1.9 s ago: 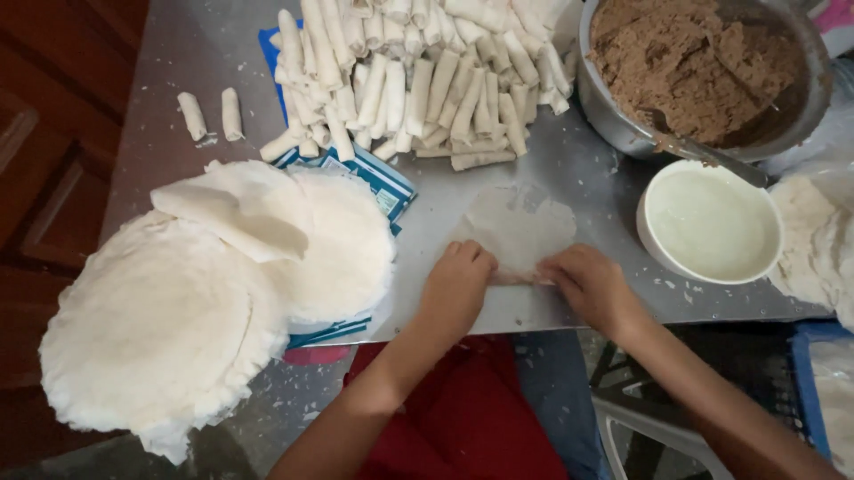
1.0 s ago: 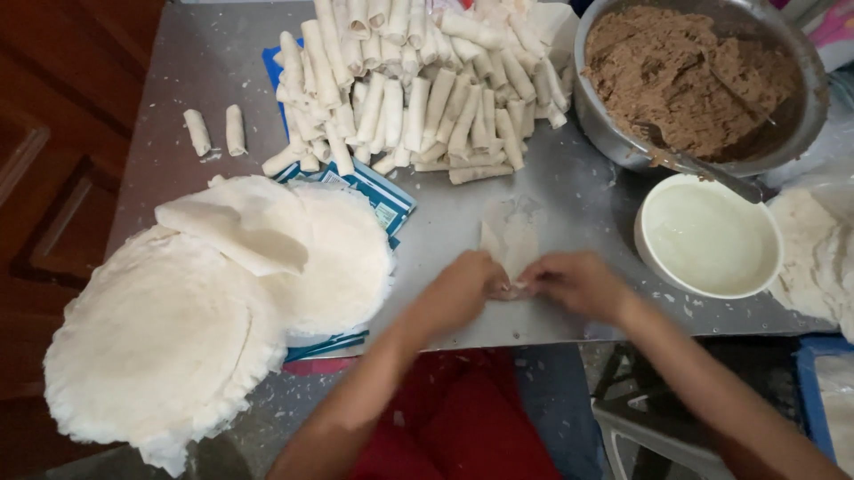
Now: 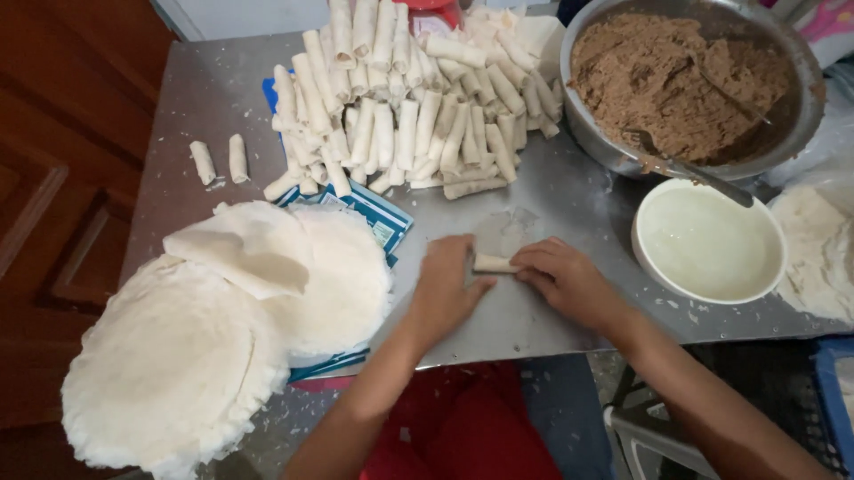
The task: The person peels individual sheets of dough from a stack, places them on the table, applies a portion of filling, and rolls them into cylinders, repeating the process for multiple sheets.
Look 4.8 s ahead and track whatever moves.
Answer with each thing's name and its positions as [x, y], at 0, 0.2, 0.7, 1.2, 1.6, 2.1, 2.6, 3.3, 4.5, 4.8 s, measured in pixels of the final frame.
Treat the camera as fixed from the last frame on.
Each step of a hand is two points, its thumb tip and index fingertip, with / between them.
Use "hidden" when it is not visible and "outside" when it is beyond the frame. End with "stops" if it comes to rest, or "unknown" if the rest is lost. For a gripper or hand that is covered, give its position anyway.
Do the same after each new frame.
filled spring roll wrapper: [498, 260] [505, 257] [515, 237] [514, 207] [397, 144] [364, 134] [364, 134] hidden hidden hidden
thin round dough sheet: hidden hidden hidden hidden hidden hidden hidden hidden [487, 308] [473, 323]
thin round dough sheet: [240, 253] [240, 253] [240, 253] [240, 253] [240, 253] [240, 253] [251, 246] [337, 276] [480, 308] [467, 323]
left hand: [494, 279]/[475, 240] [493, 258]/[494, 254] [498, 250]/[506, 234] [498, 202]/[501, 193] [419, 147]/[420, 152] [340, 123]/[314, 94] [258, 295]/[267, 274] [381, 305]/[372, 298] [470, 315]/[472, 313] [456, 304]/[467, 307]
right hand: [516, 272]/[509, 267] [516, 257]/[513, 254] [521, 229]/[513, 228] [524, 198]/[519, 197] [538, 206]/[540, 206] [532, 218]/[531, 220] [551, 244]/[544, 245] [487, 402]/[465, 353] [526, 303]/[520, 304] [516, 307]/[505, 304]

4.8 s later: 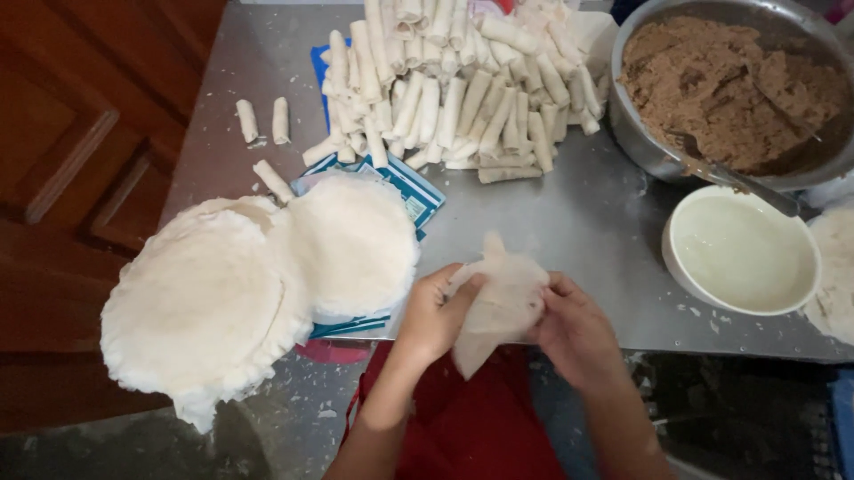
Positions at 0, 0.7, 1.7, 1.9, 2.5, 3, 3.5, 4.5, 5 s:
thin round dough sheet: [498, 299] [532, 304] [694, 231] [565, 297] [552, 201] [543, 270] stops
thin round dough sheet: [491, 299] [467, 292] [249, 231] [249, 227] [262, 227] stops
metal fork: [735, 177] [735, 177] [735, 177] [735, 177] [735, 177] [735, 177] [735, 177] [704, 104] [574, 297]
left hand: [486, 275]/[496, 281] [436, 269]/[454, 273] [232, 253]/[204, 227] [321, 249]/[264, 203] [511, 265]/[541, 246] [529, 314]/[505, 316] [542, 328]/[510, 253] [546, 329]/[505, 246] [552, 342]/[508, 250]
right hand: [540, 289]/[530, 285] [573, 272]/[555, 270] [752, 228]/[723, 246] [571, 308]/[553, 290] [652, 257]/[626, 245] [623, 243]/[611, 219] [572, 213]/[577, 212] [744, 110]/[731, 109] [622, 298]/[594, 293]

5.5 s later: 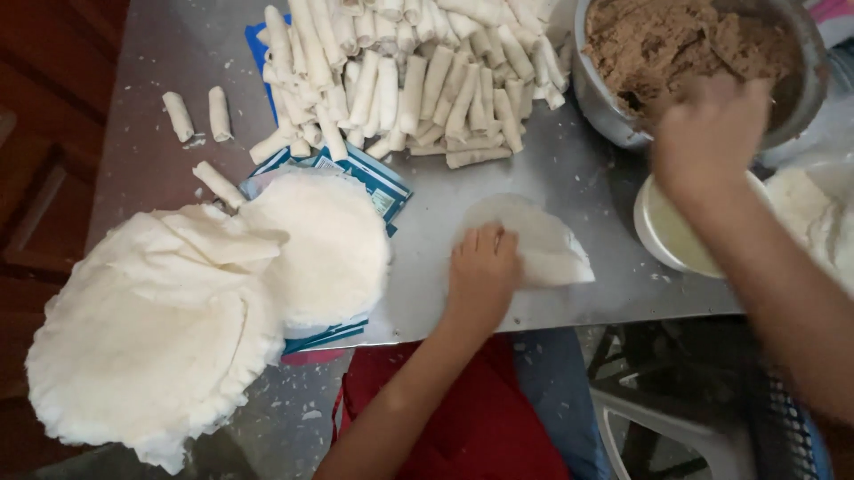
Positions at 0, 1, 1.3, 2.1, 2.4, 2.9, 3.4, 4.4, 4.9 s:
thin round dough sheet: [530, 247] [515, 245] [507, 237] [515, 225] [504, 214] [497, 187] [499, 48] hidden hidden
thin round dough sheet: [213, 243] [213, 243] [213, 243] [213, 243] [213, 243] [213, 243] [197, 250] [570, 210] [568, 267]
metal fork: [667, 109] [689, 141] stops
left hand: [516, 259]/[512, 264] [478, 280]/[484, 260] [493, 291]/[504, 271] [519, 228]/[503, 190] [505, 247]/[521, 222] [495, 167]/[500, 165] [259, 272]/[235, 242] [538, 301]/[547, 251] [558, 257]/[555, 236]
right hand: [671, 121]/[670, 121] [559, 277]/[547, 277] [523, 284]/[506, 270] [521, 206]/[526, 213] [526, 215]/[524, 213] [517, 182]/[503, 171] [518, 75]/[501, 53] [582, 269]/[560, 262] [555, 259]/[550, 233]

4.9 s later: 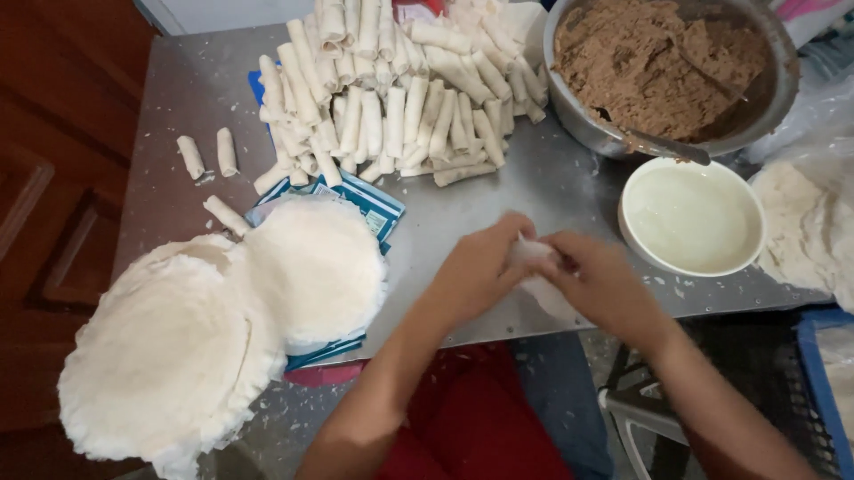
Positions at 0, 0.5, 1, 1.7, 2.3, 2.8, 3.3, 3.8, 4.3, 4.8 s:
thin round dough sheet: [542, 271] [509, 220] [489, 281] [499, 284] [499, 284] [499, 284] [499, 284] [508, 269] [500, 264] [489, 261]
metal fork: [657, 141] [657, 141] [657, 141] [647, 133] [632, 11] [574, 302] [541, 292] [632, 133] [654, 139] [654, 139]
left hand: [535, 262]/[533, 243] [481, 267]/[499, 256] [493, 312]/[471, 315] [476, 298]/[471, 305] [461, 293]/[459, 291] [521, 346]/[500, 271] [522, 343]/[450, 272] [489, 287]/[484, 280] [480, 313]/[481, 307] [454, 293]/[459, 303]
right hand: [533, 265]/[528, 240] [612, 235]/[572, 216] [523, 260]/[514, 231] [672, 138]/[664, 138] [673, 22]/[675, 16] [632, 291]/[609, 294] [593, 295]/[565, 284] [656, 134]/[630, 126] [514, 316]/[508, 305] [521, 285]/[527, 292]

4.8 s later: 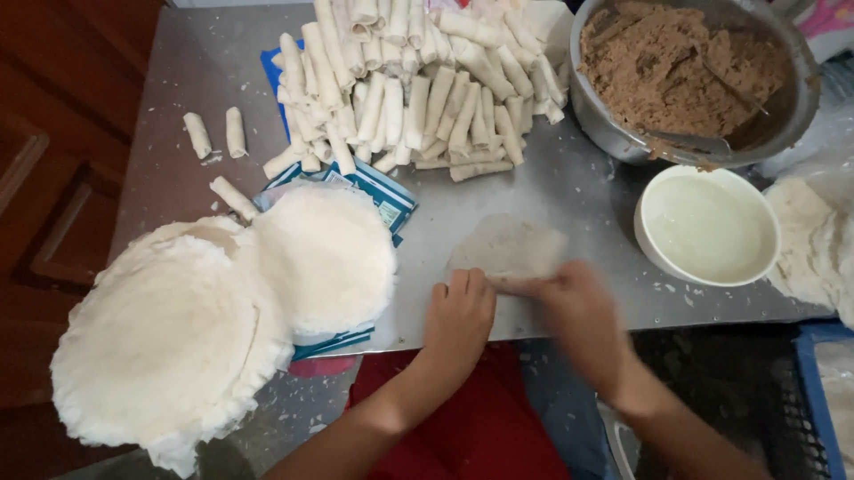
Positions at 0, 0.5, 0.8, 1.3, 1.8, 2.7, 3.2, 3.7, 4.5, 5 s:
thin round dough sheet: [510, 256] [509, 254] [513, 258] [514, 244] [526, 216] [480, 62] hidden hidden hidden hidden
small stack of dough sheets: [324, 260] [324, 260] [324, 260] [324, 260] [324, 260] [321, 258] [352, 220] [424, 296] [441, 277] [467, 282]
left hand: [471, 287]/[475, 297] [488, 290]/[498, 278] [497, 266]/[503, 252] [495, 271]/[506, 256] [496, 244]/[517, 211] [355, 267]/[357, 262] [416, 245]/[414, 238] [413, 269]/[408, 263] [364, 266]/[379, 266] [362, 281]/[386, 272]
right hand: [541, 282]/[544, 290] [515, 298]/[519, 284] [520, 266]/[520, 267] [523, 258]/[525, 257] [527, 212]/[529, 216] [490, 96]/[493, 63] [418, 270]/[403, 235] [443, 276]/[429, 274] [504, 267]/[488, 258] [492, 243]/[511, 266]

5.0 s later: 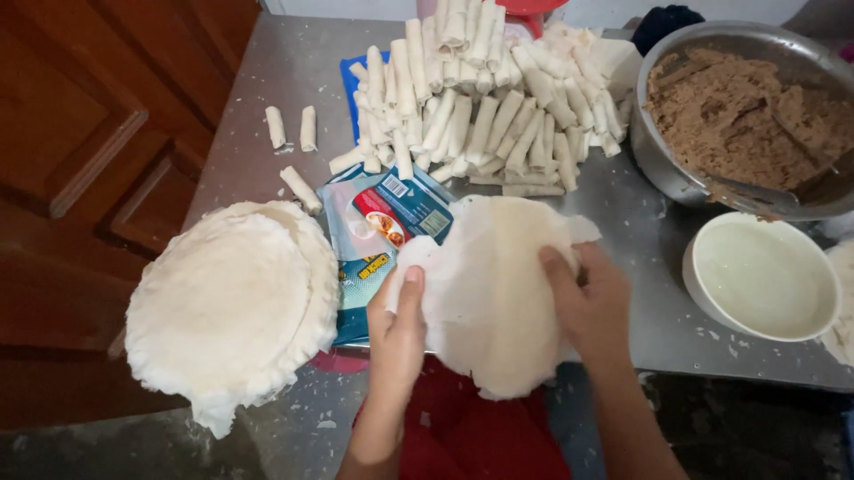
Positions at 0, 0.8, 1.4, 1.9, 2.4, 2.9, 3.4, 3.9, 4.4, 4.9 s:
small stack of dough sheets: [507, 293] [507, 239] [382, 235] stops
thin round dough sheet: [434, 287] [427, 371] [569, 286] [559, 299] [563, 298] [563, 298] [563, 298] [563, 298] [572, 284] [564, 288]
metal fork: [754, 191] [754, 191] [754, 191] [754, 191] [754, 191] [789, 96] [793, 139] [662, 333] [756, 186] [756, 186]
left hand: [418, 271]/[438, 268] [423, 346]/[427, 351] [539, 335]/[542, 320] [561, 345]/[523, 271] [570, 345]/[515, 258] [562, 325]/[507, 252] [559, 326]/[521, 257] [566, 377]/[542, 279] [567, 299]/[562, 303] [532, 316]/[536, 314]
right hand: [543, 256]/[557, 281] [608, 256]/[567, 234] [643, 328]/[622, 298] [616, 284]/[618, 239] [588, 249]/[591, 237] [811, 102]/[833, 93] [843, 155]/[839, 130] [724, 324]/[705, 330] [656, 244]/[648, 234] [604, 334]/[590, 325]

